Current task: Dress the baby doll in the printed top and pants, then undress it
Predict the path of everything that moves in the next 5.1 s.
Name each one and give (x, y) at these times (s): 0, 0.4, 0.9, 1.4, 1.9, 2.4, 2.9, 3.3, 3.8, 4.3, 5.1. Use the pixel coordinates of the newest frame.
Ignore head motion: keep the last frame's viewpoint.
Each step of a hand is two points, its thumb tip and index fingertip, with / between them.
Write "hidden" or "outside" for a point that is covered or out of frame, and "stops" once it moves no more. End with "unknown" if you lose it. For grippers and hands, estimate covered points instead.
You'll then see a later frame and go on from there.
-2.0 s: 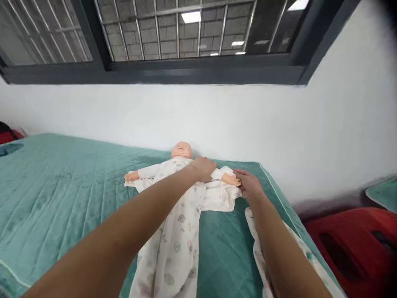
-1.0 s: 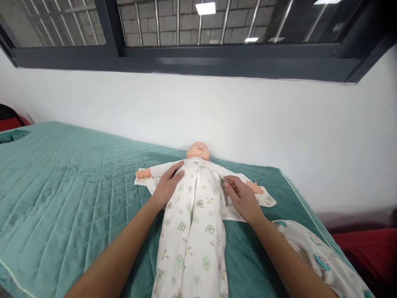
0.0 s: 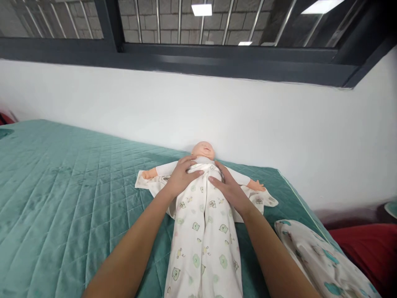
white pants with pale green print: (205, 228) (204, 236) (202, 245) (202, 255) (202, 260) (201, 245) (201, 250) (198, 251) (200, 259) (198, 286) outside
left hand: (202, 170)/(200, 166) (200, 174)/(201, 174) (196, 177)/(189, 183) (189, 208)/(183, 200) (187, 204)/(184, 201) (191, 190)/(190, 188) (182, 227)/(183, 223) (179, 227)/(186, 215) (187, 297)/(185, 270) outside outside
right hand: (210, 175)/(215, 161) (209, 182)/(214, 174) (209, 185)/(214, 185) (215, 188)/(213, 187) (216, 221)/(220, 221) (212, 220)/(222, 206) (226, 215)/(222, 210) (219, 268)/(223, 280) (218, 254)/(216, 252) outside unknown

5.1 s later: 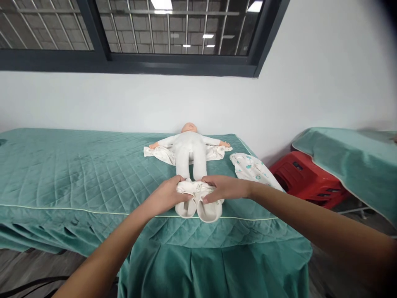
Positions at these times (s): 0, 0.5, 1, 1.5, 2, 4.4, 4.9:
baby doll with white cloth body: (190, 147) (190, 147) (190, 147) (190, 147) (190, 147) (121, 132) (127, 137)
white pants with pale green print: (198, 199) (195, 196) (195, 170) (184, 180) (157, 155) (154, 184) (164, 182)
white top with pale green print: (215, 152) (215, 152) (215, 152) (215, 152) (215, 152) (215, 152) (189, 152)
left hand: (190, 195)/(189, 184) (184, 190)/(180, 185) (178, 152)/(175, 148) (165, 151)/(147, 157) (117, 56)/(117, 83) (112, 140)/(110, 140) (155, 170)/(165, 165)
right hand: (204, 200)/(202, 193) (204, 183)/(206, 189) (193, 140)/(204, 149) (225, 162)/(224, 163) (169, 122)/(179, 125) (155, 126)/(165, 136) (187, 140)/(187, 142)

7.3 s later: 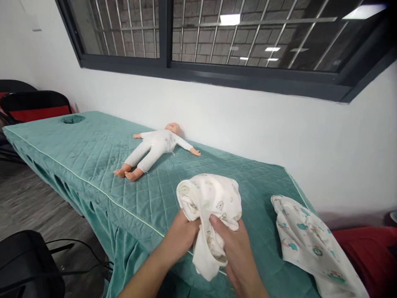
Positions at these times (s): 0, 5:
white top with teal print: (310, 242) (302, 232)
left hand: (209, 215)/(203, 193) (197, 204)/(197, 195)
right hand: (212, 212)/(221, 200) (303, 248)/(326, 242)

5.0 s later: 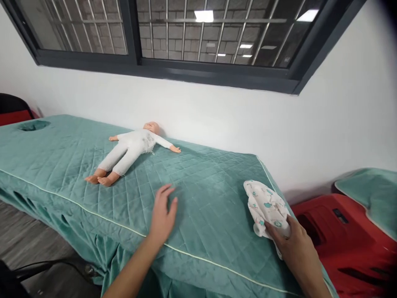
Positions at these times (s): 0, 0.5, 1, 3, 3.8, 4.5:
white top with teal print: (267, 209) (219, 185) (207, 182) (208, 190) stops
left hand: (173, 197)/(173, 189) (194, 182)/(187, 169) (184, 175)/(182, 173) (180, 175)/(181, 174) stops

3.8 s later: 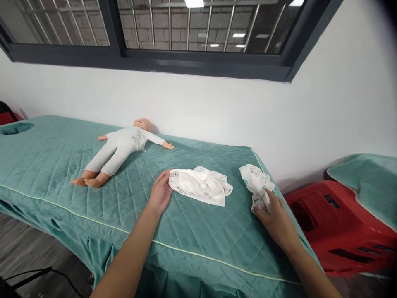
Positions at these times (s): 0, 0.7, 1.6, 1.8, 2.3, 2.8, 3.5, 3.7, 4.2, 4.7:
white top with teal print: (200, 185) (200, 185) (203, 185) (201, 183) (183, 158) (197, 183) (190, 189) (190, 185) (191, 178) (192, 174)
white pants with teal print: (258, 186) (257, 191) (264, 196) stops
left hand: (171, 172)/(172, 170) (171, 172)/(172, 171) (184, 175)/(185, 176) (191, 159)/(193, 160) (142, 135)/(148, 129) (156, 145)/(152, 145) (184, 165)/(181, 159) (185, 161)/(181, 152) (185, 157)/(179, 148) (186, 154)/(180, 147)
right hand: (254, 203)/(265, 187) (257, 184)/(267, 181) (224, 193)/(225, 176) (196, 168)/(189, 155) (224, 128)/(213, 130) (242, 155)/(231, 154) (192, 171)/(201, 163) (195, 168)/(203, 158) (196, 162)/(203, 154) (197, 159)/(203, 153)

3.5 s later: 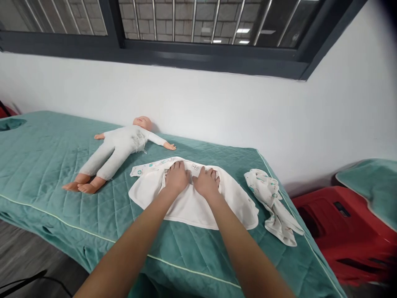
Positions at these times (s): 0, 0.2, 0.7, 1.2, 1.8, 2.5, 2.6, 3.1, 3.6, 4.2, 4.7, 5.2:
white top with teal print: (194, 195) (194, 191) (195, 182) (195, 178) (195, 178) (194, 177) (194, 177) (194, 177) (194, 177) (194, 177) (197, 176) (198, 176)
left hand: (188, 169)/(184, 162) (188, 164)/(184, 155) (188, 160)/(181, 150) (189, 156)/(183, 148) (192, 160)/(192, 160) (192, 157)/(187, 149) (191, 156)/(186, 149) (190, 157)/(185, 151) (189, 166)/(184, 160) (176, 188)/(174, 174) (150, 169)/(146, 169) (170, 173)/(173, 169)
right hand: (196, 176)/(205, 167) (199, 173)/(208, 162) (200, 166)/(208, 157) (201, 162)/(207, 155) (198, 162)/(200, 161) (196, 159)/(203, 151) (198, 159)/(203, 150) (194, 158)/(203, 153) (192, 165)/(193, 160) (190, 205)/(194, 188) (176, 155)/(183, 151) (193, 152)/(194, 149)

